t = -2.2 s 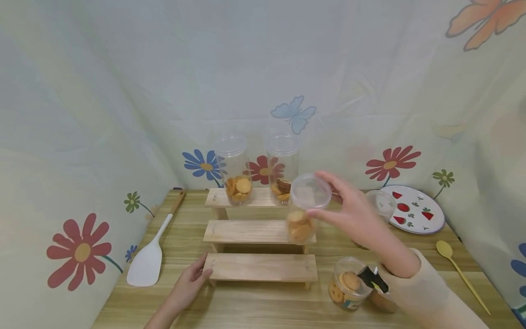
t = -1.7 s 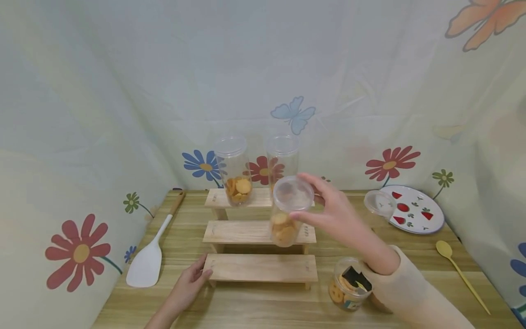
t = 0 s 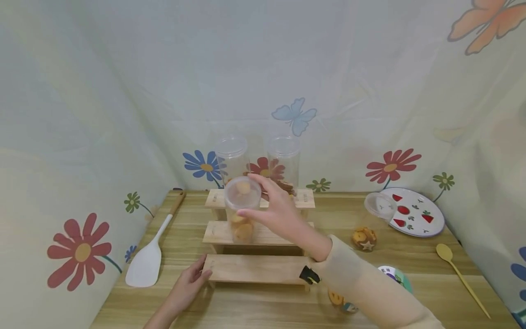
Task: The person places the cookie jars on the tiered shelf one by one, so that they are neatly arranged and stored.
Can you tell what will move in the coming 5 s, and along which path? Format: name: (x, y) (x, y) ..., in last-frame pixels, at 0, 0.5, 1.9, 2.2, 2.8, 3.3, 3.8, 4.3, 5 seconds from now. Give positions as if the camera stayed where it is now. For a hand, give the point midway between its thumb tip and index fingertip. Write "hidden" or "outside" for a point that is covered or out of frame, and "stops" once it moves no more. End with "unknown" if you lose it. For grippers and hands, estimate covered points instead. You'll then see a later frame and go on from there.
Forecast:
right hand: (238, 193) (231, 193) (230, 187) (234, 190) (259, 210) (309, 205) (346, 204) (375, 205) (375, 205)

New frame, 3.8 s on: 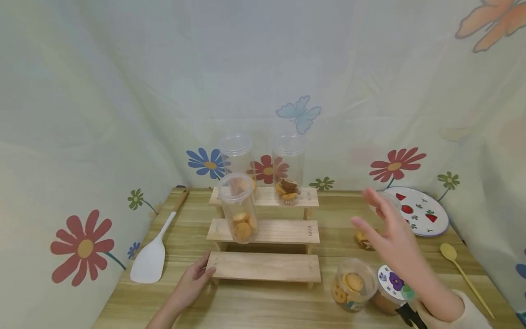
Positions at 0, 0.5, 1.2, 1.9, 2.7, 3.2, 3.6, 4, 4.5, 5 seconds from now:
tall clear cookie jar with star cookie: (376, 220) (376, 220) (376, 221) (376, 220) (374, 218) (371, 215) (364, 214) (348, 214) (330, 215) (313, 213)
right hand: (351, 202) (380, 203) (380, 204) (378, 206) (377, 202) (373, 202) (366, 203) (351, 203) (333, 205) (314, 204)

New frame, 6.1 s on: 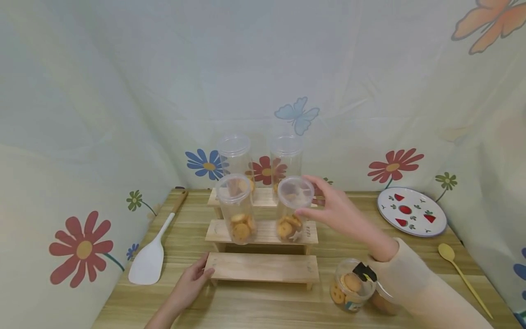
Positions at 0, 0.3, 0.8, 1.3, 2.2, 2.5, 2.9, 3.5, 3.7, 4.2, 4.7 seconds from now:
right hand: (293, 194) (289, 191) (287, 188) (290, 187) (318, 208) (332, 225) (334, 247) (337, 267) (339, 270) (344, 272) (345, 275)

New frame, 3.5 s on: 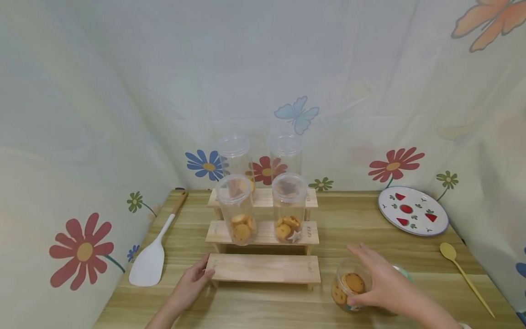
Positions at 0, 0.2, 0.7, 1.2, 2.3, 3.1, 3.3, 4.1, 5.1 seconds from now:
short clear cookie jar with label: (353, 285) (352, 285) (353, 284) (353, 285) (355, 274) (347, 271) (340, 272) (311, 272) (261, 262)
right hand: (338, 268) (340, 271) (345, 273) (346, 275) (347, 261) (341, 263) (335, 264) (306, 266) (254, 258)

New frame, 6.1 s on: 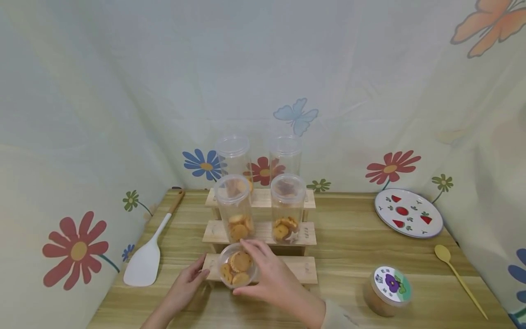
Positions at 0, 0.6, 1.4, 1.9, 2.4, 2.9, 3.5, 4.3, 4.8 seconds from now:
right hand: (232, 262) (231, 259) (231, 258) (246, 256) (273, 262) (313, 252) (358, 253) (381, 274) (380, 281)

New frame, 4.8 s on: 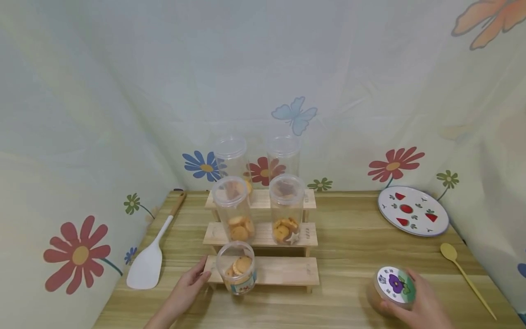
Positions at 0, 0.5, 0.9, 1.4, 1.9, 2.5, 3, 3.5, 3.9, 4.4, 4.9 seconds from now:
short jar with purple flower lid: (392, 291) (393, 291) (389, 287) (369, 279) (349, 278) (321, 276) (307, 274) (294, 273) (289, 269) (288, 267) (284, 265)
right hand: (385, 282) (386, 282) (383, 279) (363, 273) (341, 271) (314, 271) (299, 270) (288, 269) (283, 266) (281, 263) (279, 262)

